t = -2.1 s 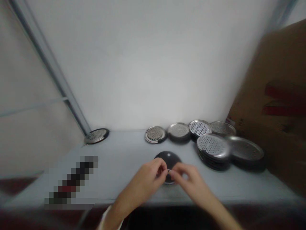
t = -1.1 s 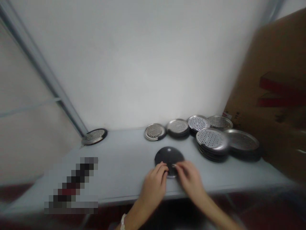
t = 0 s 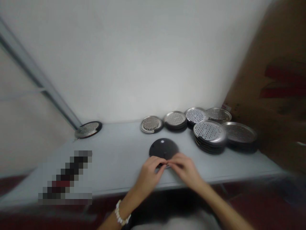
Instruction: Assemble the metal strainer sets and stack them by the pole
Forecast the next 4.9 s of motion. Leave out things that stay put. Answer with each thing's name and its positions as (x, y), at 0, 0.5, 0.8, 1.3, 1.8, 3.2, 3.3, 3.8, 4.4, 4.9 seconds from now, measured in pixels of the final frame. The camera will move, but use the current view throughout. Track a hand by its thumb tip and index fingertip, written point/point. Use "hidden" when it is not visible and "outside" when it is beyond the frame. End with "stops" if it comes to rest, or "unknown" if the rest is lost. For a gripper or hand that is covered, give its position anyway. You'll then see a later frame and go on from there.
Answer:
metal strainer set with black back: (164, 152) (165, 152) (164, 152) (164, 151) (164, 151) (166, 151) (166, 151) (165, 150) (167, 147) (168, 147)
left hand: (165, 165)/(167, 165) (164, 162)/(167, 164) (163, 162)/(166, 165) (164, 163)/(167, 165) (163, 162)/(167, 165) (164, 163)/(168, 165) (164, 163)/(168, 165) (166, 163)/(168, 165) (167, 162)/(172, 156) (167, 162)/(171, 157)
right hand: (169, 163)/(165, 165) (172, 163)/(165, 162) (172, 165)/(166, 164) (173, 164)/(169, 167) (172, 165)/(168, 167) (174, 163)/(169, 165) (174, 163)/(169, 166) (175, 163)/(169, 163) (173, 162)/(169, 159) (173, 161)/(170, 160)

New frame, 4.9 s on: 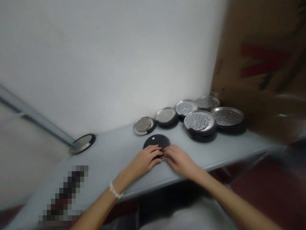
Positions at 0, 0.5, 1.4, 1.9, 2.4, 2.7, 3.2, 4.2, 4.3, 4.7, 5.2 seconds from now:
metal strainer set with black back: (157, 146) (154, 152) (110, 153) (92, 147) (77, 142) stops
black round plastic base: (153, 128) (153, 128) (153, 128) (153, 128) (153, 128) (153, 128) (153, 128) (144, 136) (145, 138) (167, 142) (175, 141)
flat perforated metal disc: (143, 125) (143, 125) (143, 125) (143, 125) (143, 125) (143, 125) (141, 125) (124, 159) (124, 159) (141, 151) (150, 152)
perforated metal plate with rim: (144, 127) (144, 127) (144, 127) (144, 127) (144, 127) (144, 127) (141, 127) (123, 161) (122, 162) (139, 155) (148, 151)
left hand: (161, 160)/(165, 154) (162, 169)/(160, 160) (100, 147)/(99, 150) unknown
right hand: (166, 158)/(163, 158) (169, 158)/(166, 156) (170, 152)/(171, 155) (169, 152)/(170, 156) (169, 152)/(169, 156) (169, 152)/(170, 156) (170, 152)/(170, 155) (153, 146)/(146, 141) (154, 146)/(149, 143) (172, 151)/(169, 150) (173, 152)/(173, 153)

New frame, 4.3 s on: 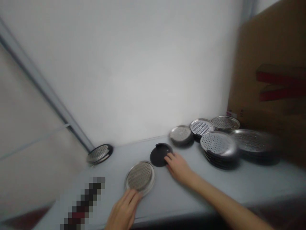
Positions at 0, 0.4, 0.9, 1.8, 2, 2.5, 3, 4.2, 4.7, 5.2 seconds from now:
black round plastic base: (161, 155) (183, 162) (193, 162) stops
flat perforated metal disc: (141, 176) (158, 169) (167, 172) (169, 164) (170, 163) (143, 168) (138, 175) (149, 173) stops
perforated metal plate with rim: (141, 178) (157, 173) (168, 171) (168, 171) (168, 171) (168, 171) (168, 171) (169, 179) (162, 163) (164, 158)
small bent wire clip: hidden hidden hidden hidden hidden hidden hidden hidden (160, 175) (163, 167)
left hand: (134, 200)/(143, 196) (152, 191)/(156, 193) (161, 191)/(162, 196) (158, 168)/(157, 166) (159, 165)/(158, 163) (131, 172)/(131, 169) (128, 178)/(127, 179) (158, 167)/(161, 170) (152, 156)/(152, 156) (155, 154)/(154, 154)
right hand: (169, 164)/(165, 160) (189, 173)/(186, 171) (191, 175)/(190, 176) (187, 176)/(180, 170) (187, 176)/(180, 170) (188, 176)/(182, 172) (189, 177)/(184, 174) (189, 177)/(183, 174) stops

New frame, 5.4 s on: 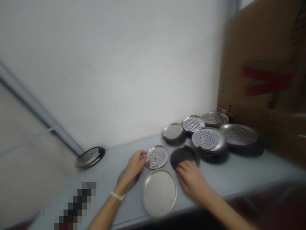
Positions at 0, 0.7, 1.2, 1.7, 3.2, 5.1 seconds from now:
left hand: (147, 157)/(148, 156) (155, 165)/(152, 164) (154, 166)/(152, 165) (152, 165)/(154, 165) (152, 162)/(148, 162) unknown

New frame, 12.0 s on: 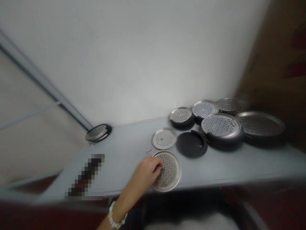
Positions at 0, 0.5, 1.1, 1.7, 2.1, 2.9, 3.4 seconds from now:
left hand: (159, 168)/(162, 168) (161, 168)/(164, 168) (169, 199)/(165, 169) (168, 191)/(163, 172) (169, 192)/(162, 172) (149, 153)/(155, 150) (155, 147)/(158, 148)

